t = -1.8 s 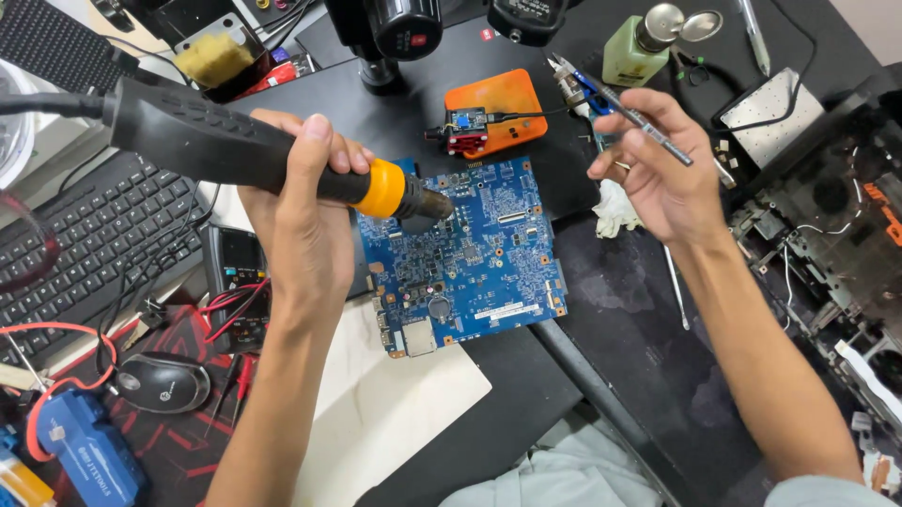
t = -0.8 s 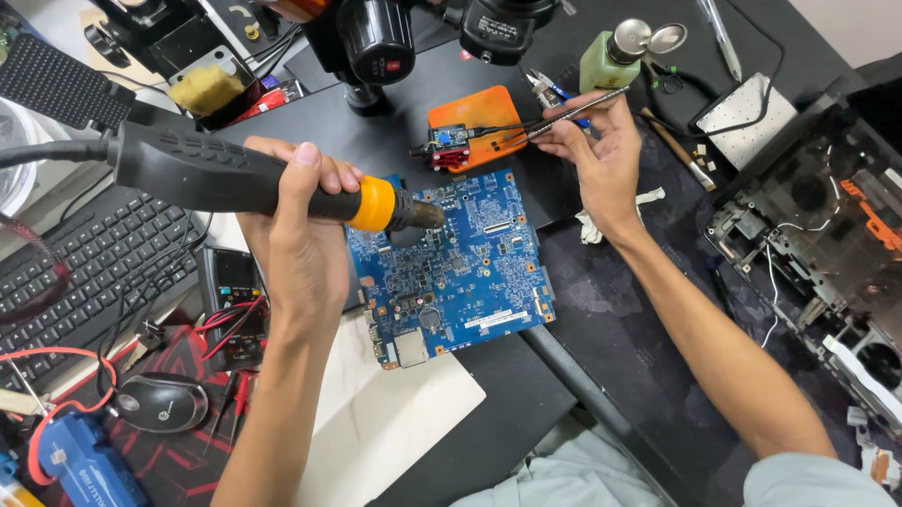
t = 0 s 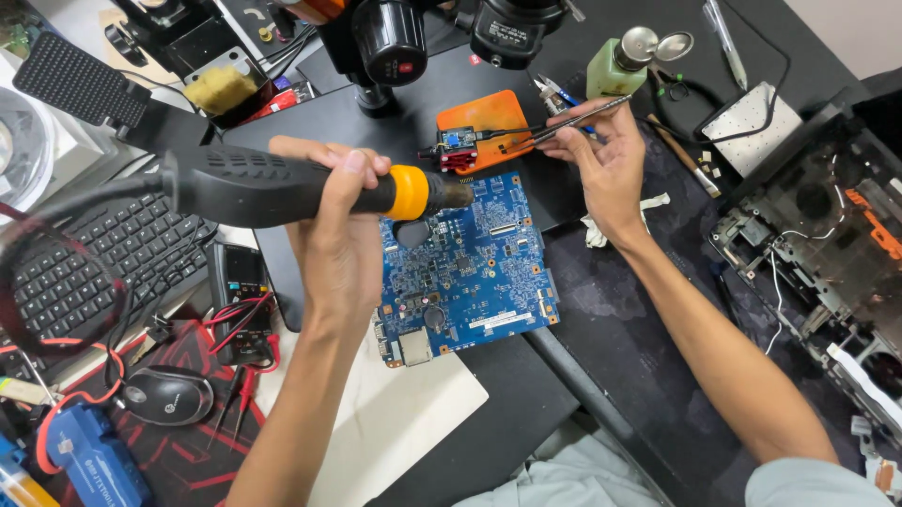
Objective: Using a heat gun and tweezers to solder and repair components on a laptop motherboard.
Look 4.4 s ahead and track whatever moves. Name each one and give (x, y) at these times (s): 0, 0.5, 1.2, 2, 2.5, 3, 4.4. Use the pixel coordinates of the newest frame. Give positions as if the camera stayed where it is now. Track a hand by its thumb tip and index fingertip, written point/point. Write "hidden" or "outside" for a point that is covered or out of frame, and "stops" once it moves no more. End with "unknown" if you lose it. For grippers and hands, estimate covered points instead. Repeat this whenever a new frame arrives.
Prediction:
black heat gun with yellow collar: (317, 190) (390, 158) (389, 167) (272, 189) (277, 188) (283, 188) (301, 186)
metal tweezers: (568, 123) (572, 122) (570, 123) (516, 200) (508, 203) (507, 205) (521, 199)
left hand: (355, 161)/(327, 162) (436, 142)/(402, 133) (443, 154)/(409, 143) (314, 158)/(296, 170) (332, 163)/(304, 167) (335, 165)/(308, 161) (346, 166)/(317, 160)
right hand: (563, 128)/(575, 111) (564, 130)/(572, 111) (564, 130)/(574, 112) (511, 208)/(525, 192) (502, 214)/(512, 197) (500, 214)/(510, 199) (512, 213)/(521, 192)

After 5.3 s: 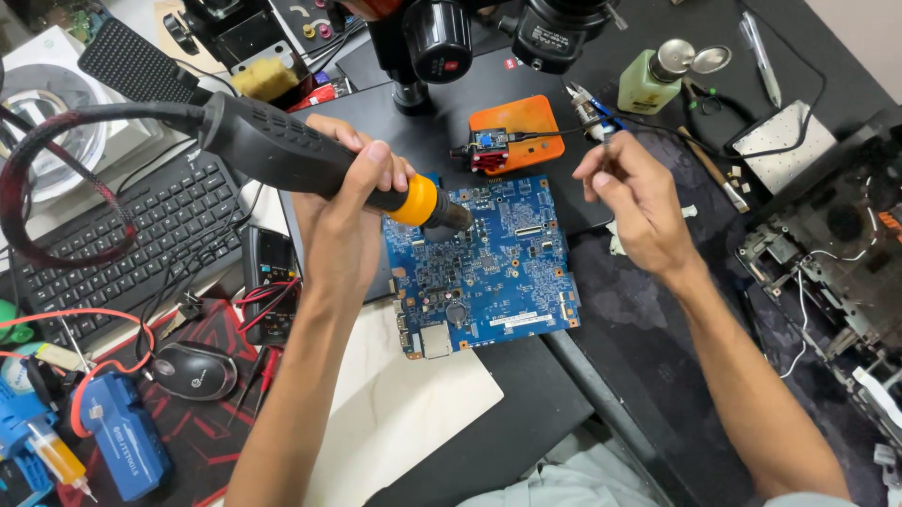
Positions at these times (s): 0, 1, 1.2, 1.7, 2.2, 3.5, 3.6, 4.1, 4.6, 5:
metal tweezers: (603, 134) (503, 171) (500, 174) (595, 140) (622, 96) (584, 111) (587, 111) (585, 114) (595, 105) (589, 186)
small blue and red circuit module with cable: (488, 148) (477, 185) stops
right hand: (601, 176)/(589, 175) (498, 193)/(491, 156) (491, 203)/(484, 159) (588, 155)/(572, 134) (619, 102)/(636, 79) (576, 119)/(586, 101) (576, 120)/(586, 103) (576, 123)/(584, 110) (584, 112)/(598, 97) (579, 194)/(595, 179)

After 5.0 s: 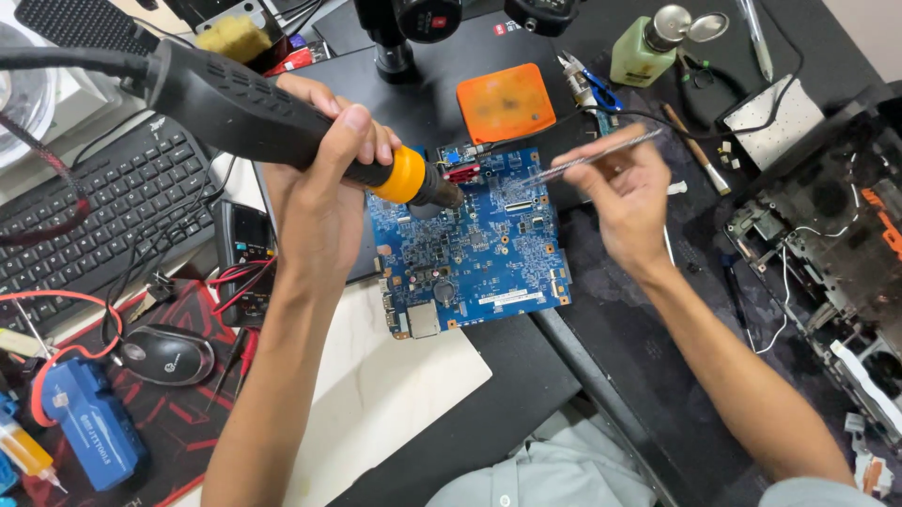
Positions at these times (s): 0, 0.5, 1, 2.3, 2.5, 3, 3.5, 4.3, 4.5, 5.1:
black heat gun with yellow collar: (300, 135) (305, 141) (304, 150) (303, 148) (301, 149) (302, 148) (301, 153) stops
metal tweezers: (582, 161) (532, 171) (529, 173) (525, 174) (526, 174) (528, 174) (528, 175) (552, 168) (551, 168) (520, 140)
left hand: (356, 115)/(330, 114) (360, 120)/(332, 124) (347, 124)/(318, 126) (347, 122)/(317, 129) (347, 125)/(317, 129) (344, 123)/(318, 131) (343, 127)/(314, 135) (355, 132)/(326, 139) stops
right hand: (571, 169)/(589, 152) (522, 180)/(536, 166) (517, 183)/(531, 166) (515, 183)/(529, 169) (516, 185)/(529, 169) (515, 184)/(530, 170) (516, 186)/(530, 170) (535, 178)/(552, 161) (534, 179)/(549, 161) (506, 160)/(512, 136)

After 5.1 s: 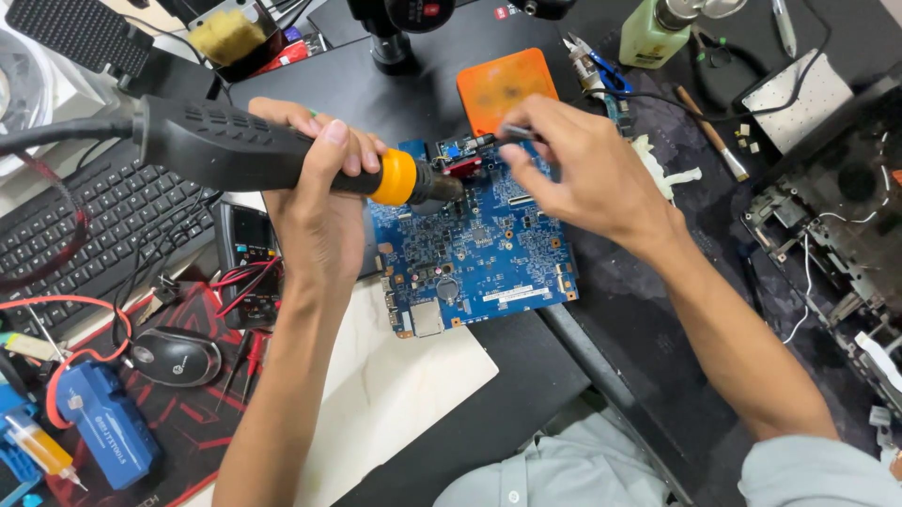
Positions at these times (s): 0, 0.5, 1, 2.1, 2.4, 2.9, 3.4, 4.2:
black heat gun with yellow collar: (296, 158) (298, 158) (297, 159) (308, 158) (305, 157) (309, 159) (313, 159) (313, 166)
metal tweezers: (520, 134) (498, 109) (491, 115) (603, 134) (597, 139) stops
small blue and red circuit module with cable: (458, 155) (465, 127) (457, 134) stops
right hand: (506, 155)/(511, 130) (482, 141)/(484, 94) (475, 147)/(477, 101) (589, 145)/(599, 123) stops

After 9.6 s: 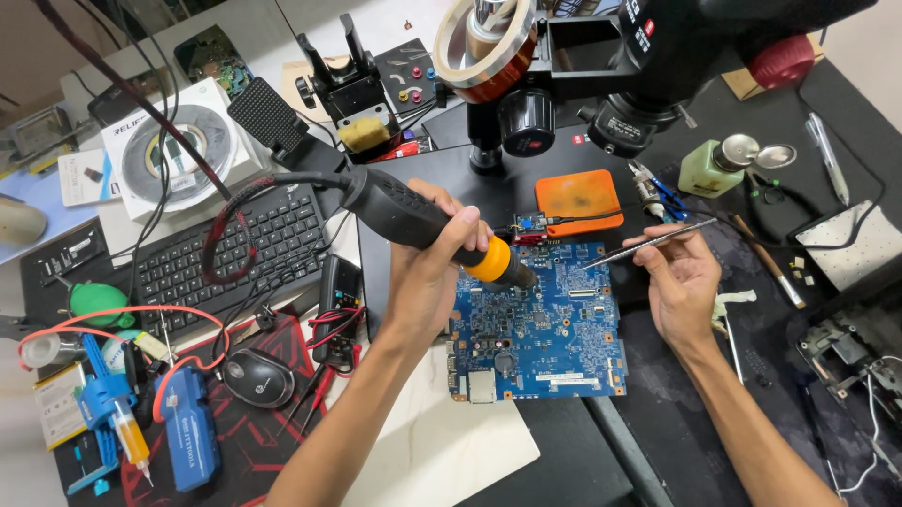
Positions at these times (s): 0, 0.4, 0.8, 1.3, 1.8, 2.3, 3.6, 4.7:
metal tweezers: (648, 244) (647, 244) (648, 244) (647, 245) (650, 245) (650, 245) (634, 257) (634, 257)
right hand: (642, 251)/(650, 230) (642, 251)/(650, 231) (642, 251)/(651, 231) (642, 251)/(649, 230) (644, 252)/(653, 232) (642, 252)/(653, 233) (620, 268)/(628, 251) (625, 266)/(634, 248)

